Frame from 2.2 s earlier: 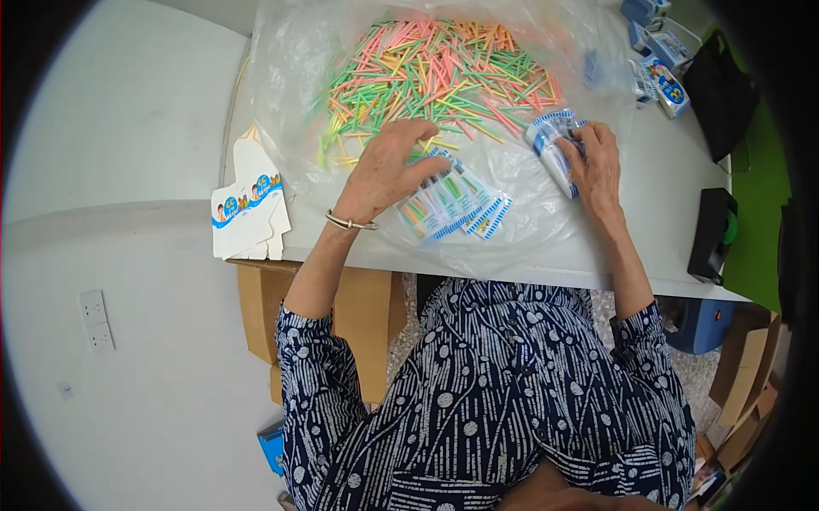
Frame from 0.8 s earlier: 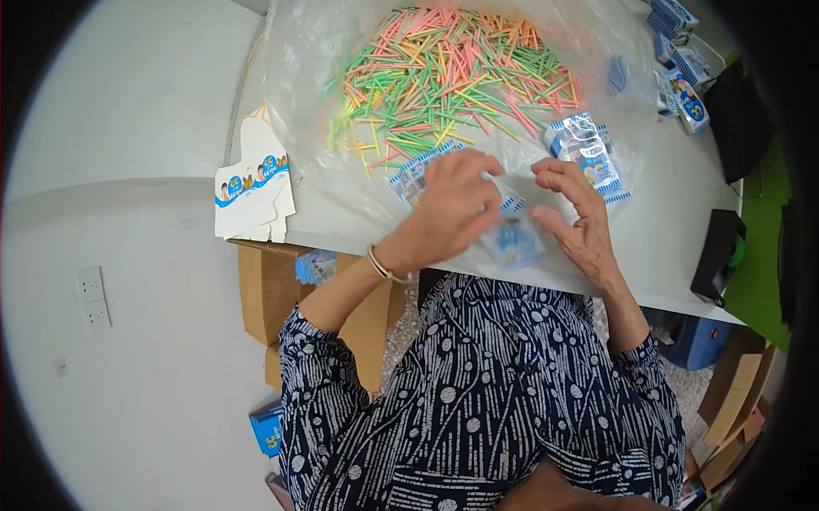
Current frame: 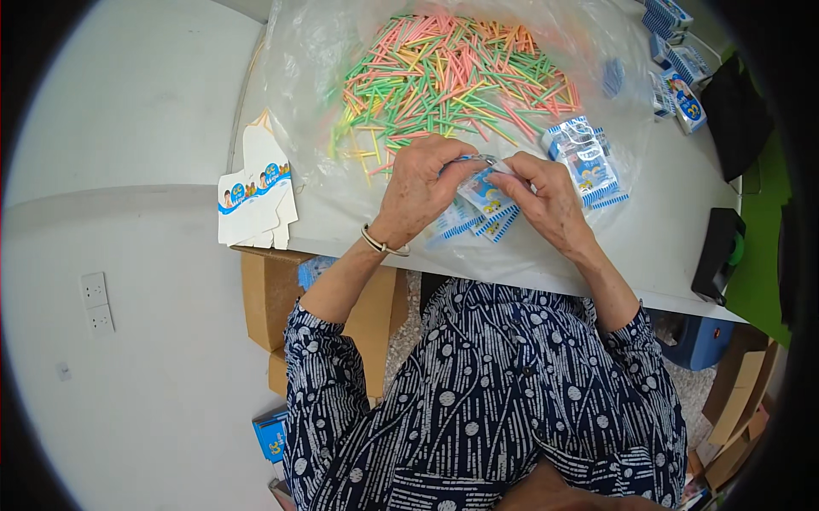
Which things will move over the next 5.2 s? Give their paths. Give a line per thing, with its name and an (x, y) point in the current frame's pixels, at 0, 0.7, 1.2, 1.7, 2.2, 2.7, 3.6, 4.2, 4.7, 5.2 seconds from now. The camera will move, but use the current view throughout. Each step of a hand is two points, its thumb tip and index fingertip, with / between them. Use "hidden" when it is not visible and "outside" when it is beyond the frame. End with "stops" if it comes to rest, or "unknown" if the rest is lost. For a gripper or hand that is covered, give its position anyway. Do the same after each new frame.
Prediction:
blue and white plastic pouch: (486, 189) (436, 246) (436, 246) (436, 246) (440, 204) (513, 69) (495, 90) (490, 133) (491, 140) (526, 129)
bunch of colorful candy sticks: hidden hidden hidden hidden hidden (468, 81) (404, 45) (427, 70) (421, 82) hidden
left hand: (477, 169)/(475, 161) (396, 155)/(405, 120) (415, 133)/(414, 114) (403, 122)/(402, 110) (396, 109)/(392, 98) (471, 68)/(489, 75) (393, 20)/(428, 24) (433, 44)/(476, 64) (422, 56)/(466, 67) (426, 123)/(413, 122)
right hand: (496, 183)/(506, 180) (451, 236)/(443, 226) (448, 235)/(442, 224) (446, 231)/(437, 219) (454, 198)/(442, 185) (502, 77)/(487, 71) (506, 91)/(494, 95) (500, 131)/(499, 147) (505, 141)/(508, 153) (539, 121)/(532, 126)

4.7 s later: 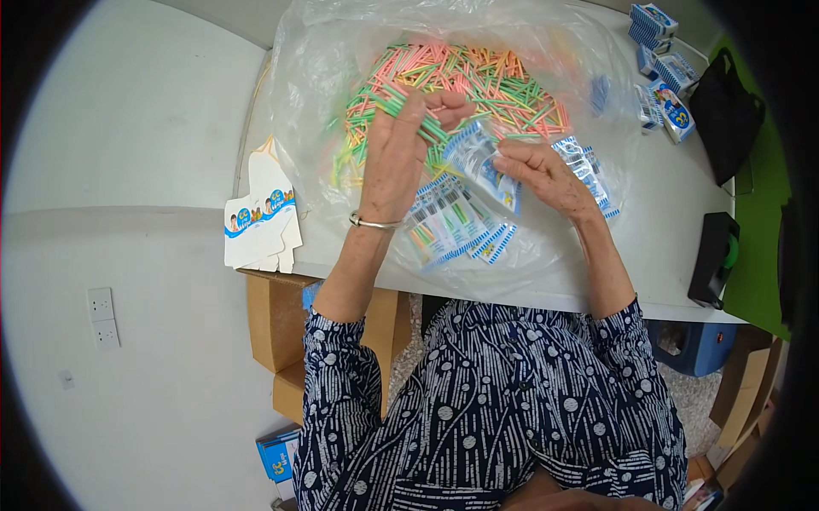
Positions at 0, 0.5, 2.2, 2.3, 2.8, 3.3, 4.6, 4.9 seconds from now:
blue and white plastic pouch: (484, 166) (517, 153) (489, 156) (489, 156) (496, 158) (487, 154) (489, 133) (487, 151)
bunch of colorful candy sticks: (416, 114) hidden (420, 96) (422, 96) (436, 106) (456, 126) (485, 144) (481, 161)
left hand: (416, 89)/(457, 97) (424, 150)/(411, 149) (415, 68)/(445, 76) (420, 70)/(451, 81) (447, 93)/(477, 100) (451, 105)/(468, 99) (473, 121)/(467, 106) (481, 135)/(478, 118)
right hand: (497, 166)/(501, 177) (530, 145)/(523, 150) (501, 151)/(489, 156) (501, 153)/(489, 157) (505, 154)/(490, 154) (499, 151)/(486, 152) (501, 140)/(483, 125) (487, 164)/(477, 155)

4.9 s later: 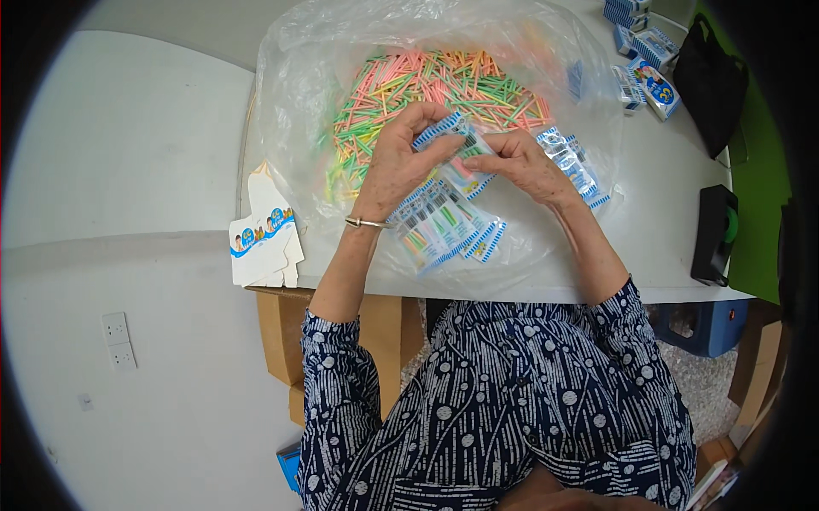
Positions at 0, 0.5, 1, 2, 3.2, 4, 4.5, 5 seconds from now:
blue and white plastic pouch: (458, 155) (441, 208) (425, 246) stops
blue and white plastic pouch: (566, 164) (566, 164) (549, 170) (499, 193) (494, 167) (479, 89) (477, 87) (462, 139)
bunch of colorful candy sticks: (461, 164) (448, 214) (426, 240) stops
bunch of colorful candy sticks: hidden hidden hidden hidden hidden (438, 106) (437, 106) (383, 92)
left hand: (457, 138)/(453, 122) (451, 188)/(453, 176) (431, 196)/(425, 171) (482, 170)/(477, 164) (352, 124)/(355, 106) (445, 92)/(452, 91) (454, 97)/(455, 97) (368, 65)/(410, 68)
right hand: (468, 166)/(459, 158) (456, 212)/(468, 218) (559, 161)/(570, 145) (509, 182)/(516, 177) (511, 163)/(513, 168) (480, 96)/(468, 95) (479, 93)/(466, 91) (475, 136)/(466, 140)

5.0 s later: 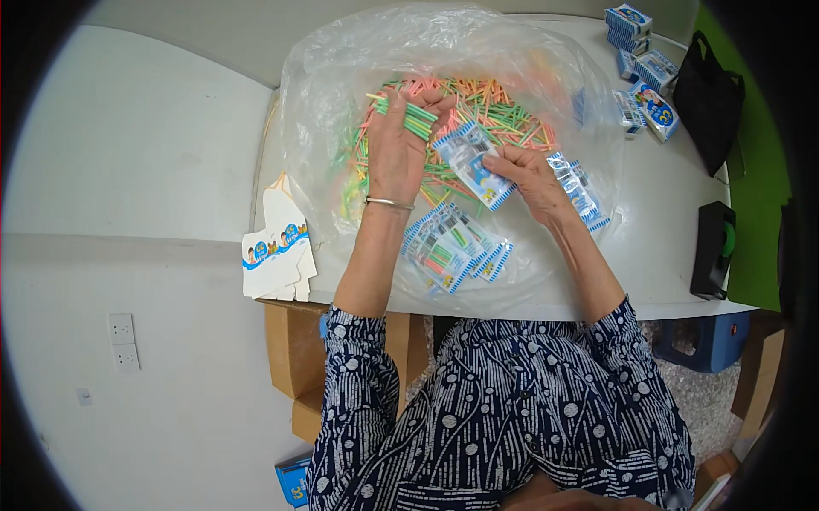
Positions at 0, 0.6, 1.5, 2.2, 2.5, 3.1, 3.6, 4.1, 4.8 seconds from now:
blue and white plastic pouch: (476, 164) (485, 175) (475, 179) (473, 198) (426, 245) (422, 269) stops
blue and white plastic pouch: (573, 189) (573, 189) (573, 189) (573, 189) (552, 192) (554, 190) (516, 205) (493, 222) (503, 196)
bunch of colorful candy sticks: (406, 116) (433, 140) (477, 184) (475, 204) (428, 253) (421, 271) stops
left hand: (391, 89)/(429, 94) (431, 112)/(467, 121) (465, 170)/(461, 137) (476, 182)/(472, 158) (431, 228)/(431, 205) (485, 188)/(476, 161) (503, 189)/(501, 184) (481, 198)/(477, 188) (377, 153)/(381, 128)
right hand: (488, 161)/(479, 164) (496, 180)/(484, 180) (489, 176)/(475, 170) (475, 211)/(482, 218) (554, 184)/(565, 164) (570, 179)/(573, 166) (524, 198)/(524, 186) (506, 206)/(515, 210) (520, 191)/(523, 199)

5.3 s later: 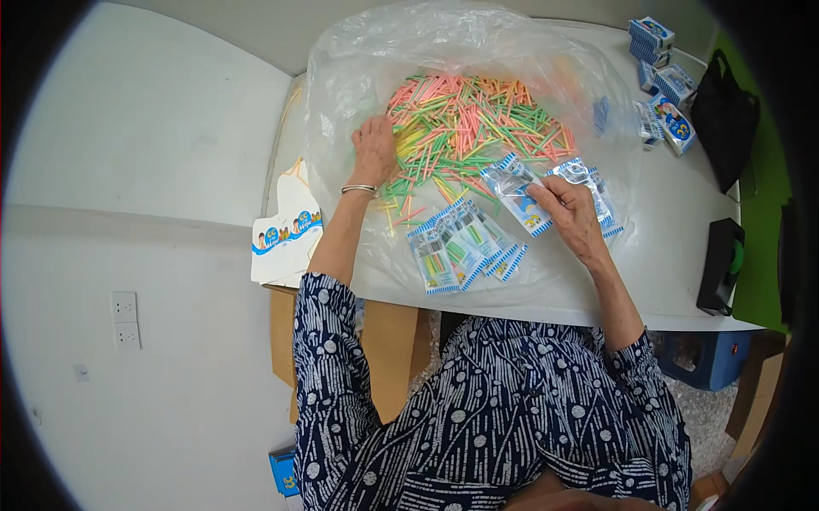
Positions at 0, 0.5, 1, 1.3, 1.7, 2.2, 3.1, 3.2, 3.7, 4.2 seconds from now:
blue and white plastic pouch: (518, 194) (500, 98) (469, 105) (500, 108) (498, 166) (501, 174) (505, 188) (505, 189) (506, 195) (500, 195)
bunch of colorful candy sticks: hidden (452, 152) (476, 162) (454, 141) (425, 106) (456, 128) (461, 139) (460, 142) (458, 150) (444, 158)
left hand: (395, 138)/(391, 126) (464, 138)/(469, 149) (487, 138)/(495, 148) (465, 118)/(475, 128) (419, 80)/(450, 86) (455, 104)/(484, 119) (471, 126)/(479, 131) (474, 131)/(478, 131) (465, 141)/(473, 137) (451, 149)/(468, 138)
right hand: (534, 189)/(534, 199) (511, 107)/(497, 110) (479, 111)/(474, 124) (512, 110)/(503, 113) (509, 162)/(505, 173) (509, 173)/(498, 178) (510, 183)/(499, 185) (510, 184)/(499, 186) (506, 187)/(496, 187) (506, 189)/(498, 197)

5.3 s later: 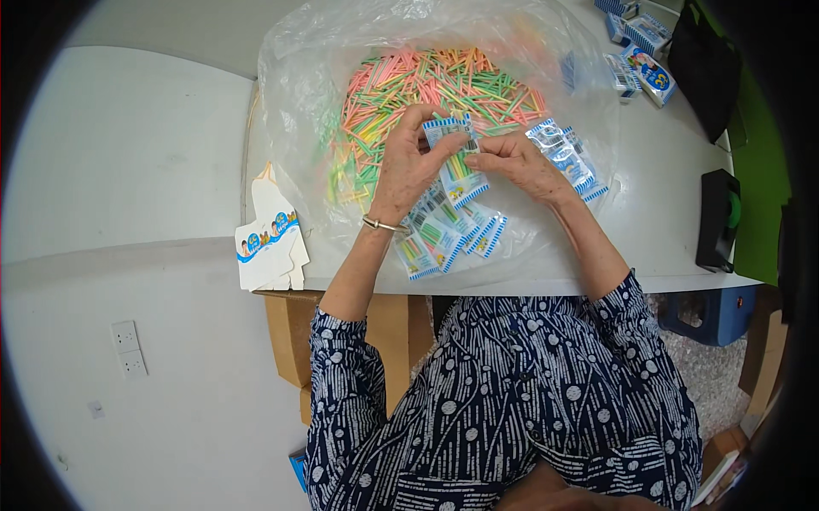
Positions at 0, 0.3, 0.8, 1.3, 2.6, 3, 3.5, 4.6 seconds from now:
blue and white plastic pouch: (457, 160) (462, 159) (459, 154) (461, 168) (402, 242) stops
blue and white plastic pouch: (563, 156) (563, 156) (563, 156) (563, 156) (550, 163) (514, 167) (493, 184) (496, 165)
bunch of colorful candy sticks: (457, 162) (461, 164) (460, 160) (465, 173) hidden hidden hidden (404, 248)
left hand: (460, 141)/(450, 113) (451, 127)/(446, 110) (456, 141)/(448, 118) (461, 155)/(452, 129) (497, 162)/(486, 132) (497, 159)/(494, 150) (473, 160)/(470, 147) (377, 126)/(371, 117)
right hand: (471, 164)/(468, 168) (471, 158)/(484, 173) (467, 158)/(465, 164) (469, 182)/(467, 179) (559, 153)/(566, 142) (522, 167)/(525, 142) (505, 174)/(512, 175) (509, 157)/(527, 171)

